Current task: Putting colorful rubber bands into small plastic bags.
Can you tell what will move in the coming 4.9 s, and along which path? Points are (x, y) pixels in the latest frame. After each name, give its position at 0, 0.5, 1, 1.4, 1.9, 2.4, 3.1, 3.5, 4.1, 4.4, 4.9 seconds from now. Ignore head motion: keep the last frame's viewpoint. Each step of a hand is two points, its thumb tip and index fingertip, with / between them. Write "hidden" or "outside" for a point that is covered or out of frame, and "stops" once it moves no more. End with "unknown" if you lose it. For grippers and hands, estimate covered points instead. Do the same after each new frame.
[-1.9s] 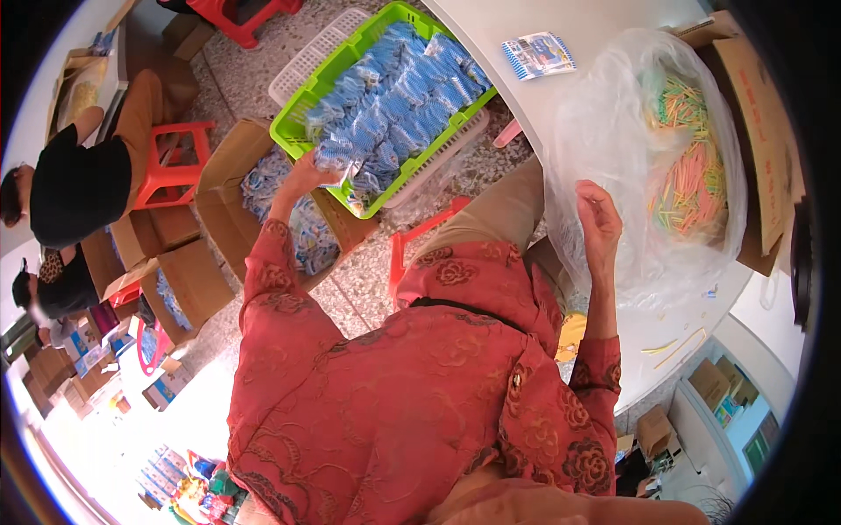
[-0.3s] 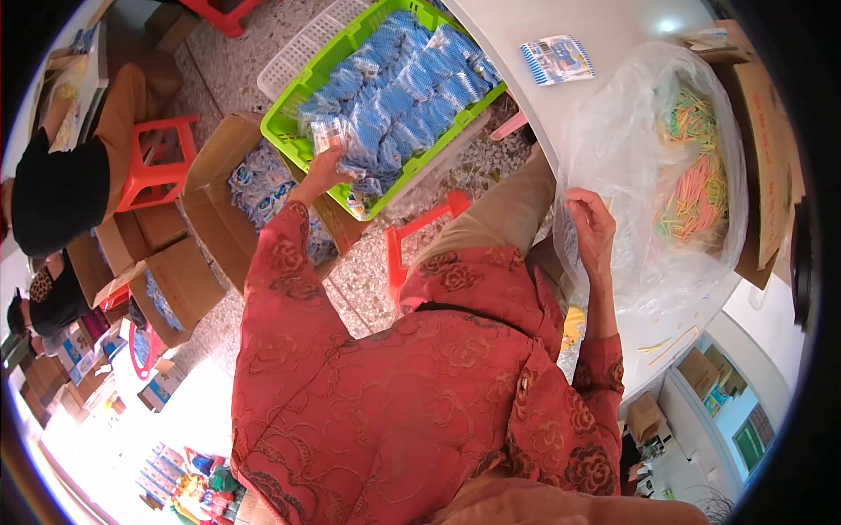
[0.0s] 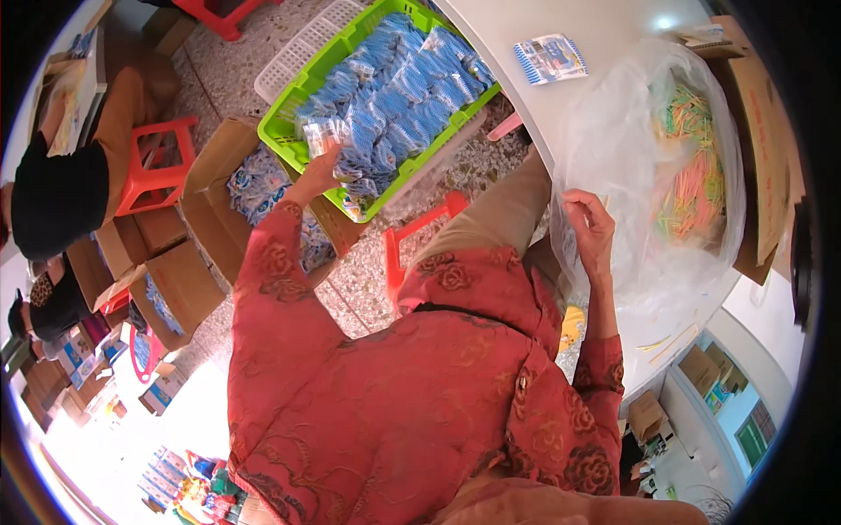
filled blue-white packet: (325, 135) (324, 132) (318, 147) (318, 140) (325, 138) (310, 126) (376, 53) (392, 24) (399, 28) (404, 31) (412, 36)
left hand: (340, 182)/(341, 145) (309, 133)/(322, 104) (317, 148)/(323, 124) (314, 155)/(321, 135) (323, 143)/(334, 138) (302, 127)/(310, 111) (365, 46)/(374, 43) (382, 32)/(390, 30) (415, 43)/(422, 35) (414, 43)/(423, 32) (410, 38)/(406, 19)

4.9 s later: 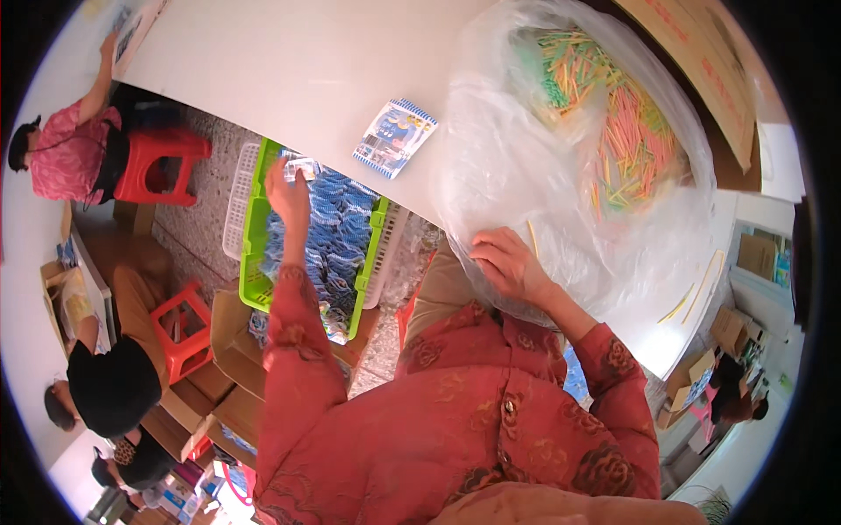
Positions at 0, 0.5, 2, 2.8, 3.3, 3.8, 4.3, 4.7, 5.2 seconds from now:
stack of empty blue-white bags: (396, 138) (396, 130) (558, 256) (564, 276) (549, 288) (548, 282) (559, 265) (543, 253) (550, 257)
left hand: (300, 171)/(287, 158) (393, 138)/(361, 115) (541, 254)/(539, 228) (566, 283)/(570, 263) (543, 294)/(548, 267) (555, 292)/(557, 266) (542, 272)/(542, 244) (559, 259)/(564, 239) (537, 273)/(540, 231)
right hand: (485, 263)/(478, 256) (487, 254)/(482, 250) (582, 253)/(582, 232) (581, 285)/(590, 266) (575, 290)/(580, 278) (574, 286)/(577, 276) (582, 259)/(579, 243) (541, 278)/(533, 254) (537, 279)/(529, 268)

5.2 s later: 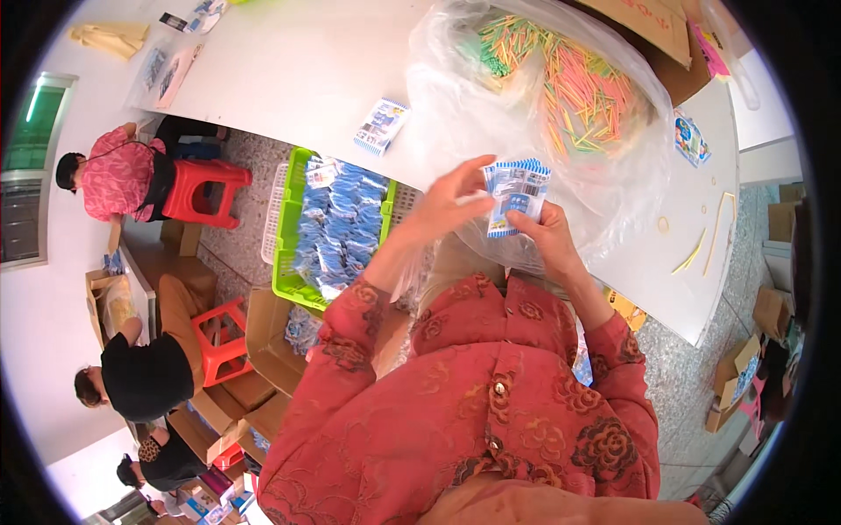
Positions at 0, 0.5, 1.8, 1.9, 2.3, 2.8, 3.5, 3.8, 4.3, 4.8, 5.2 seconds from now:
stack of empty blue-white bags: (515, 194) (496, 204) (495, 204) (495, 203) (498, 209) (489, 185) (493, 175) (496, 177) (498, 181) (508, 186) (515, 180)
bunch of pink and yellow rubber bands: hidden hidden hidden hidden hidden hidden hidden hidden hidden (595, 113) (583, 137)
left hand: (495, 199)/(497, 169) (508, 203)/(519, 195) (508, 216)/(508, 201) (508, 215)/(508, 201) (509, 221)/(507, 207) (503, 200)/(498, 180) (509, 187)/(502, 162) (512, 187)/(506, 163) (513, 195)/(505, 167) (522, 200)/(515, 170) (530, 194)/(523, 170)
right hand: (509, 217)/(501, 210) (497, 224)/(488, 219) (525, 217)/(532, 201) (526, 221)/(530, 205) (529, 223)/(528, 217) (555, 140)/(552, 133) (567, 98)/(565, 94) (559, 98)/(556, 94) (573, 98)/(580, 100) (584, 113)/(589, 112) (579, 133)/(581, 135)

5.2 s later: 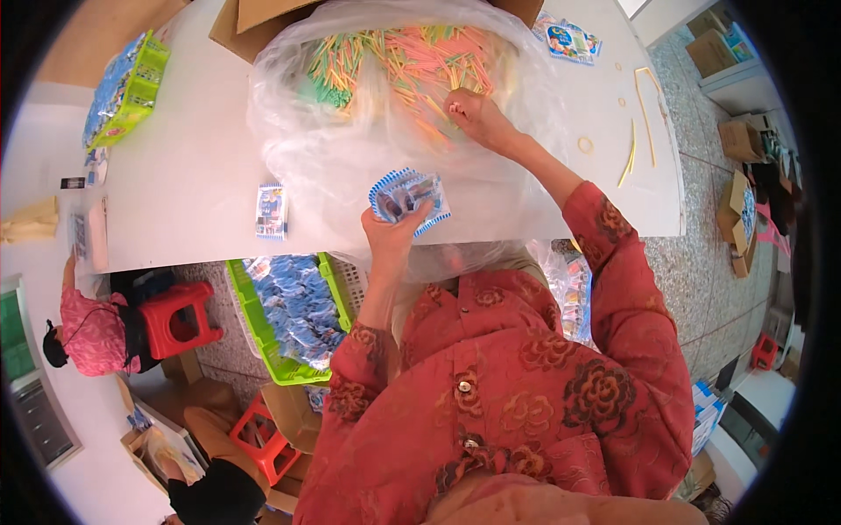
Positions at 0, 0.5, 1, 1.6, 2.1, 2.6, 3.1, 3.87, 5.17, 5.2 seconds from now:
stack of empty blue-white bags: (406, 198) (418, 169) (419, 171) (415, 168) (389, 184) (386, 186) (397, 178) (398, 179) (317, 202) (319, 202)
small blue-white plastic bag: hidden hidden hidden hidden (410, 181) (407, 181) (422, 177) (423, 174) (380, 166) (373, 165)
bunch of pink and yellow rubber bands: (457, 109) (462, 123) (457, 128) (434, 149) (406, 165) (401, 167) (414, 159) (411, 155) (381, 176) (374, 174)
few yellow rubber bands: hidden hidden hidden hidden hidden (436, 94) (436, 120) (421, 151) hidden hidden
left hand: (427, 203)/(410, 182) (436, 175)/(429, 161) (437, 175)/(431, 161) (437, 176)/(428, 159) (414, 188)/(400, 168) (410, 193)/(394, 168) (422, 187)/(409, 167) (428, 187)/(415, 162) (316, 199)/(303, 184) (318, 200)/(306, 185)
right hand: (451, 107)/(454, 108) (450, 139)/(450, 140) (447, 142)/(446, 142) (431, 155)/(416, 137) (442, 98)/(445, 88) (435, 99)/(435, 89) (430, 118)/(429, 121) (437, 133)/(428, 119) (391, 145)/(390, 141) (382, 145)/(382, 141)

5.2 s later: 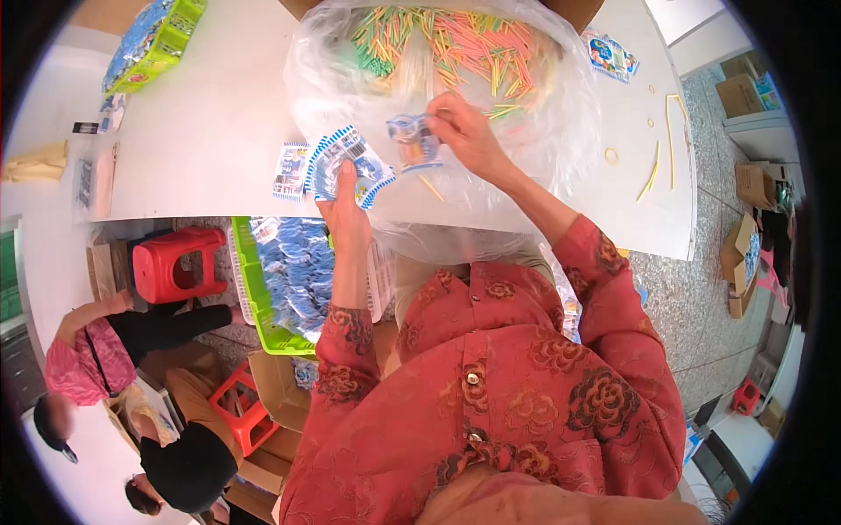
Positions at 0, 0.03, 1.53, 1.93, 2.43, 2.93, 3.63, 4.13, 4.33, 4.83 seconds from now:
stack of empty blue-white bags: (346, 167) (348, 167) (413, 159) (400, 166) (406, 172) (407, 175) (432, 157) (449, 145) (456, 140) (460, 134)
small blue-white plastic bag: (414, 142) (407, 139) (388, 126) stops
bunch of pink and yellow rubber bands: (414, 151) (407, 149) (389, 134) stops
bunch of mostly pink rubber bands: hidden hidden hidden hidden hidden hidden (483, 99) (523, 73) (514, 97) (503, 100)
left hand: (346, 163)/(334, 147) (348, 164)/(337, 148) (436, 170)/(426, 154) (421, 174)/(412, 163) (426, 180)/(418, 167) (428, 183)/(421, 171) unknown
right hand: (429, 123)/(429, 118) (421, 121)/(421, 117) (453, 152)/(447, 130) (493, 69)/(491, 59) (464, 53)/(463, 51) (462, 51)/(466, 44) (471, 98)/(482, 104) (500, 87)/(500, 93) (493, 107)/(492, 105) (486, 115)/(485, 111)

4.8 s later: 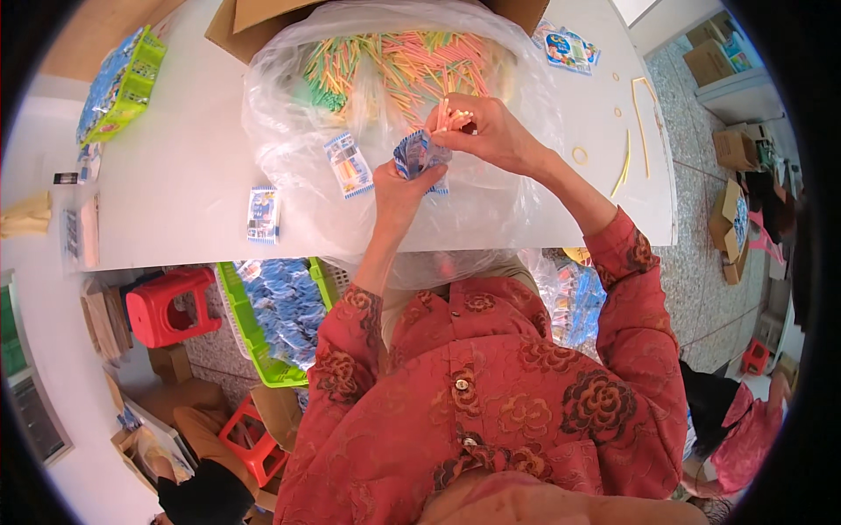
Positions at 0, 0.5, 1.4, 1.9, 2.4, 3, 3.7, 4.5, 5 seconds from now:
stack of empty blue-white bags: (419, 157) (413, 152) (407, 163) (401, 172) (400, 184) (398, 189) (350, 204) (324, 219) (369, 205)
small blue-white plastic bag: hidden (430, 148) (428, 158) (425, 162) (425, 174) (423, 176) (417, 155) (351, 167) (345, 157)
bunch of mostly pink rubber bands: (455, 119) (440, 117) (426, 135) (424, 145) (421, 169) (418, 169) (419, 162) hidden hidden
left hand: (440, 169)/(432, 159) (438, 160)/(430, 147) (432, 171)/(421, 150) (427, 177)/(420, 158) (431, 192)/(421, 168) (428, 196)/(416, 169) (356, 202)/(345, 183) (326, 227)/(310, 216) (370, 200)/(357, 178)
right hand: (438, 138)/(438, 134) (449, 97)/(433, 99) (444, 133)/(434, 125) (451, 155)/(437, 138) (446, 168)/(444, 162) (444, 166)/(441, 162) (441, 144)/(439, 137) (342, 155)/(343, 147) (385, 198)/(400, 184)

